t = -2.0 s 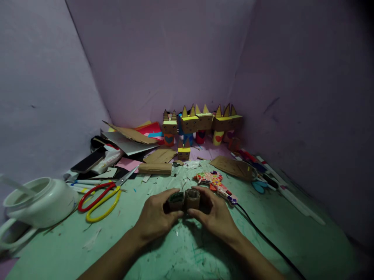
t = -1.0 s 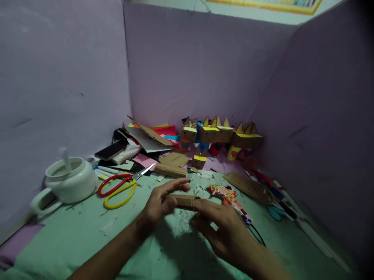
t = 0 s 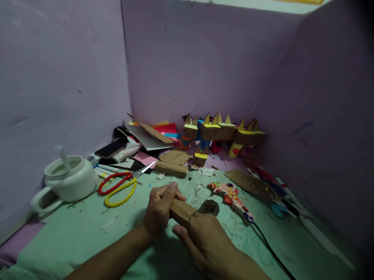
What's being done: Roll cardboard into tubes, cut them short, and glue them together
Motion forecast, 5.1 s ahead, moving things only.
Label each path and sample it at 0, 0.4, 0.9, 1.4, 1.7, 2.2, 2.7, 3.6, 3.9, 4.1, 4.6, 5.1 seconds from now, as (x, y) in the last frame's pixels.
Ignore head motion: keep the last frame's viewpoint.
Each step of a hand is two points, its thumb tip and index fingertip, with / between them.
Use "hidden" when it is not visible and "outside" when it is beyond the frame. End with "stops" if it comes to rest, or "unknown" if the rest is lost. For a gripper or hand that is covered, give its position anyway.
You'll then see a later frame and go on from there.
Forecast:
cardboard tube with green lining: (182, 212) (171, 194) (174, 195) (175, 196) (176, 197) (179, 201) (180, 230) (180, 205) (193, 202) stops
short brown cardboard tube: (209, 209) (209, 209) (207, 210) (205, 211) (207, 215) (205, 216) (203, 204) (213, 194) (209, 201) (211, 200) (208, 203) (210, 205)
left hand: (180, 184)/(184, 205) (168, 171)/(171, 185) (172, 174)/(175, 187) (172, 175)/(175, 188) (172, 176)/(176, 189) (177, 178)/(179, 193) (192, 206)/(193, 195) (184, 181)/(189, 183) (190, 185)/(197, 187) (195, 192)/(197, 192) (199, 218)/(200, 201) (198, 217)/(199, 207)
right hand: (174, 229)/(174, 236) (223, 204)/(214, 200) (210, 222)/(207, 214) (209, 221)/(207, 212) (216, 225)/(209, 226) (210, 216)/(212, 225) (213, 217)/(217, 230) (201, 202)/(203, 188) (198, 207)/(199, 193) (202, 204)/(203, 192) (200, 211)/(202, 197) (207, 217)/(207, 193)

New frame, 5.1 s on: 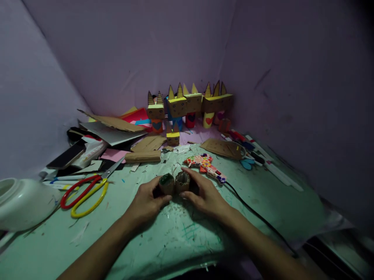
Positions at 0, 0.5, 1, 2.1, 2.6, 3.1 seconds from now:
cardboard tube with green lining: (167, 184) (164, 184) (157, 178) (165, 176) (173, 186) (182, 187)
short brown cardboard tube: (182, 182) (181, 182) (185, 186) (187, 147) stops
left hand: (172, 197)/(173, 187) (173, 196)/(172, 187) (162, 184)/(159, 171) (164, 188)/(168, 189) (82, 197)/(95, 182) unknown
right hand: (181, 194)/(178, 172) (179, 194)/(177, 177) (174, 195)/(178, 166) (161, 177)/(156, 180) (169, 182)/(168, 181) (180, 184)/(175, 183)

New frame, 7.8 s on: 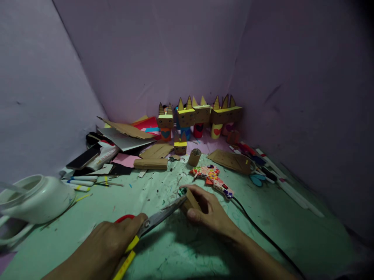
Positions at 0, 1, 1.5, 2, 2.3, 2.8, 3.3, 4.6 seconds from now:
cardboard tube with green lining: (189, 201) (187, 207) (186, 205) (190, 207) (189, 206) (189, 207) (189, 211) (193, 204)
scissors with red and yellow handles: hidden hidden (140, 240) (135, 237) (143, 233) (143, 234) (140, 236) (141, 232)
right hand: (183, 213)/(181, 199) (178, 222)/(182, 214) (183, 217)/(179, 201) (179, 226)/(182, 211) (178, 219)/(183, 214) (179, 218)/(184, 213) (178, 235)/(180, 221) (176, 224)/(180, 213)

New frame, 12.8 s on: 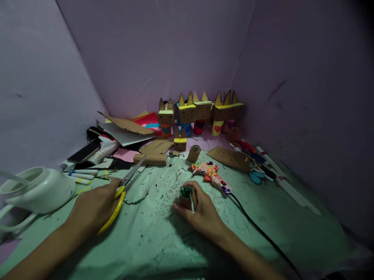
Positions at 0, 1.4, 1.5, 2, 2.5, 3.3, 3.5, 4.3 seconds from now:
cardboard tube with green lining: (186, 198) (177, 197) (175, 202) (173, 201) (167, 177) (169, 190) stops
short brown cardboard tube: (193, 153) (193, 153) (193, 153) (193, 153) (193, 153) (185, 192) stops
scissors with red and yellow handles: (119, 194) (110, 188) stops
long rolled cardboard piece: (150, 159) (143, 161) (140, 162) (146, 162) stops
left hand: (119, 192)/(119, 190) (150, 169)/(155, 163) (169, 183)/(174, 177) (151, 168)/(153, 158) (172, 190)/(174, 179) (171, 203)/(169, 194) (175, 205)/(169, 198) (174, 204)/(168, 197)
right hand: (175, 206)/(183, 194) (170, 210)/(171, 195) (167, 213)/(169, 203) (168, 213)/(167, 194) (177, 172)/(180, 155) (184, 201)/(181, 178) (184, 207)/(177, 194) (183, 203)/(188, 201)

